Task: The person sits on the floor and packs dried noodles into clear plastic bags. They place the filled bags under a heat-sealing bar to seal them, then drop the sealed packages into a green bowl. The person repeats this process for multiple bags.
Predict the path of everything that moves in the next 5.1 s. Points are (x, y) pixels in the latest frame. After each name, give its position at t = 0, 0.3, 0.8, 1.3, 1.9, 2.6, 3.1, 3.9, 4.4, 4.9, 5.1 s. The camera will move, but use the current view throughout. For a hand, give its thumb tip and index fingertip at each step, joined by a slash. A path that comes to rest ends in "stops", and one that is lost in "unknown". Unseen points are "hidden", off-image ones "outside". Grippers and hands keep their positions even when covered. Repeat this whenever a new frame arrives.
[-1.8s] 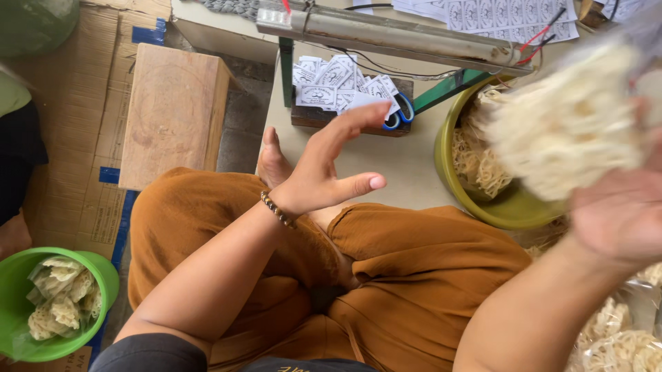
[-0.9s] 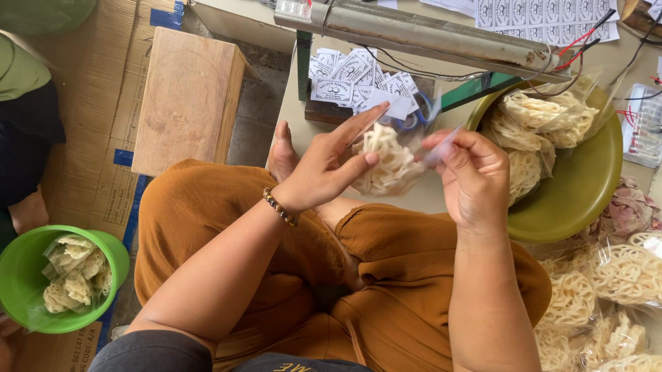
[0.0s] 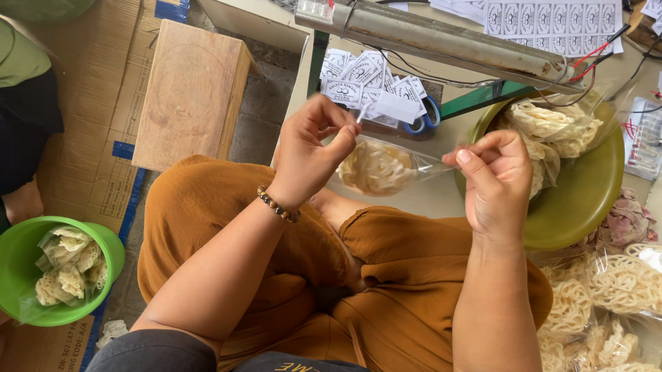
clear bag of dried noodles: (376, 167) (385, 150) (402, 147) (427, 135) (425, 116) (418, 119) (417, 118) (412, 122) (418, 174) (395, 168) (395, 152)
left hand: (353, 129)/(348, 132) (347, 126)/(360, 111) (358, 123)/(357, 122) (402, 63)/(394, 69) (396, 50)/(392, 56) (393, 51)/(392, 58) (393, 47)/(392, 55) (377, 52)/(377, 63) (389, 130)/(394, 131) (318, 91)/(323, 96) (315, 94)/(325, 75)
right hand: (463, 151)/(480, 148) (444, 161)/(457, 154) (464, 145)/(468, 148) (512, 88)/(516, 94) (510, 84)/(511, 89) (506, 89)/(508, 92) (504, 87)/(506, 90) (496, 87)/(497, 89) (454, 152)/(445, 147) (528, 153)/(513, 149) (430, 201)/(434, 130)

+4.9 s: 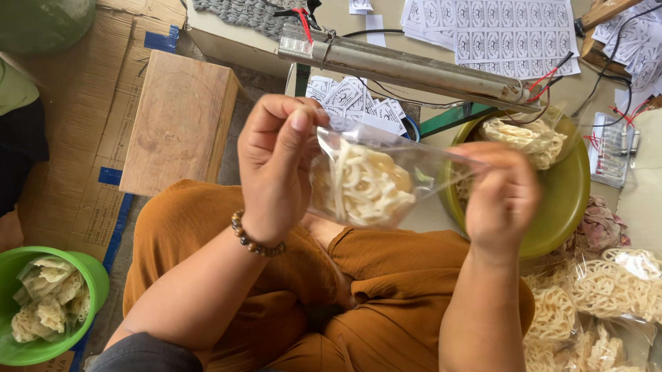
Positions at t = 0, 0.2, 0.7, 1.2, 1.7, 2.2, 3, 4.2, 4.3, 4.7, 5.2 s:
clear bag of dried noodles: (364, 184) (364, 187) (380, 225) (449, 252) (609, 320) stops
clear bag of dried noodles: (514, 134) (514, 134) (514, 134) (514, 134) (514, 134) (520, 144) (383, 205) (371, 167) (372, 165) (380, 166) (379, 166)
left hand: (299, 118)/(304, 123) (297, 121)/(306, 104) (363, 189)/(364, 190) (312, 278)/(344, 179) (313, 92)/(301, 87) (306, 93)/(297, 98) (375, 166)/(377, 160) (342, 134)/(352, 132) (339, 128)/(349, 130) (354, 133)/(353, 138) (361, 89)/(363, 94)
right hand: (492, 167)/(479, 164) (406, 213)/(407, 149) (411, 232)/(409, 196) (536, 266)/(509, 225) (619, 157)/(631, 151) (543, 138)/(537, 131) (471, 165)/(467, 157) (433, 172)/(445, 166) (431, 167)/(440, 164) (455, 155)/(452, 151) (469, 121)/(468, 122)

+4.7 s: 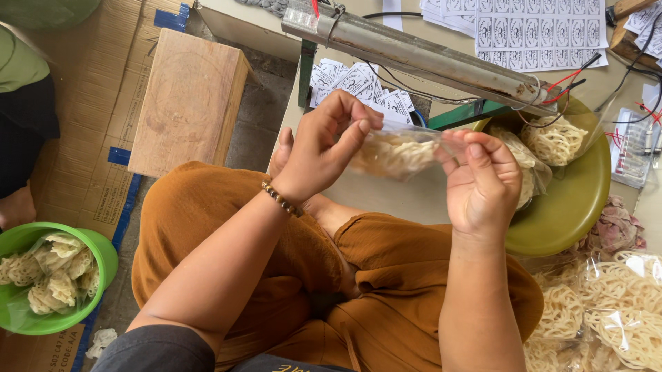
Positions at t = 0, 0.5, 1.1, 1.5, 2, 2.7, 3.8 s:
clear bag of dried noodles: (395, 154) (395, 154) (398, 136) (397, 139) (396, 137) (394, 138) (391, 151)
left hand: (367, 120)/(366, 125) (377, 73)/(378, 79) (375, 62)/(373, 70) (372, 65)/(370, 74) (371, 61)/(372, 68) (369, 61)/(365, 71) (373, 117)/(375, 121)
right hand: (471, 148)/(469, 143) (489, 112)/(487, 113) (483, 102)/(482, 109) (483, 105)/(481, 108) (483, 103)/(479, 111) (480, 103)/(478, 110) (474, 130)/(489, 112)

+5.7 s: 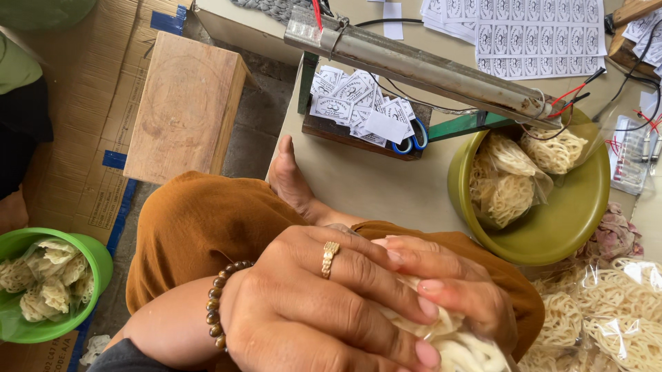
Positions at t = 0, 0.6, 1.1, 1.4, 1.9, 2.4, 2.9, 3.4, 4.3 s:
clear bag of dried noodles: (450, 336) outside hidden hidden hidden hidden hidden hidden hidden
clear bag of dried noodles: (553, 148) (553, 148) (570, 152) (540, 169) (425, 235) (402, 202) (382, 166) (389, 153) (402, 169)
left hand: (381, 370)/(412, 369) (423, 219)/(434, 139) (418, 225)/(437, 161) (443, 247)/(461, 171) (395, 219)/(415, 175) (374, 145)/(386, 139) (357, 128)/(351, 139) (353, 134)/(366, 116) (386, 84)/(385, 90)
right hand: (444, 306)/(410, 274) (649, 165)/outside (612, 155)/(611, 147) unknown

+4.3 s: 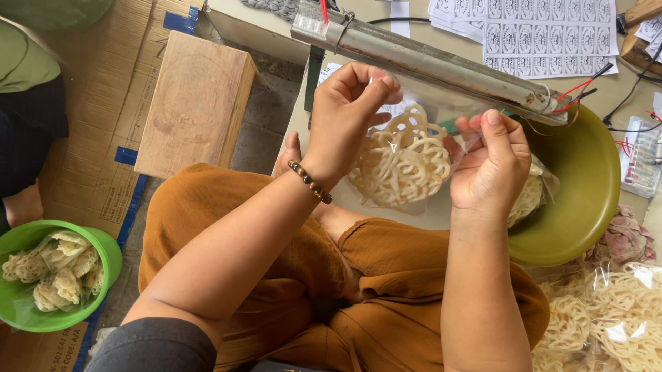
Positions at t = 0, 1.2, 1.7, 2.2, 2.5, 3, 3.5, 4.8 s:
clear bag of dried noodles: (401, 160) (401, 146) (400, 146) (399, 147) (401, 148) (403, 147) (394, 165) (381, 188)
left hand: (389, 80)/(388, 87) (377, 69)/(383, 80) (375, 67)/(372, 84) (377, 64)/(374, 80) (377, 64)/(373, 82) (375, 64)/(374, 81) (382, 124)/(385, 127) (356, 118)/(360, 131)
right hand: (489, 114)/(493, 119) (490, 110)/(486, 116) (488, 109)/(485, 116) (485, 114)/(484, 120) (485, 113)/(484, 118) (487, 109)/(485, 112) (507, 138)/(505, 122) (511, 165)/(488, 181)

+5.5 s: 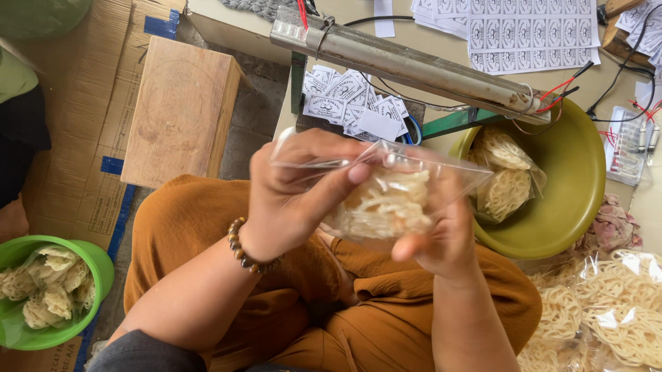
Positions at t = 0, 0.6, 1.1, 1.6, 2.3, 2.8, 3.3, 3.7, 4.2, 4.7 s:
clear bag of dried noodles: (383, 202) (412, 232) hidden hidden hidden hidden hidden hidden hidden hidden
clear bag of dried noodles: (507, 153) (507, 153) (507, 153) (528, 215) (421, 197) (388, 190) (384, 178) (392, 157) (381, 162) (388, 152)
left hand: (363, 173)/(364, 155) (378, 273)/(384, 185) (398, 190)/(371, 200) (408, 236)/(423, 178) (398, 216)/(417, 157) (371, 148)/(389, 155) (353, 133)/(357, 130) (360, 128)/(364, 125) (366, 91)/(366, 98) (359, 71)/(363, 80)
right hand: (392, 246)/(393, 168) (409, 264)/(407, 205) (549, 176)/(586, 160) (597, 204)/(593, 211) (517, 187)/(504, 184) (499, 180)/(489, 180) (490, 177)/(502, 173) (462, 169)/(466, 165) (474, 124)/(471, 121) (472, 110)/(473, 115)

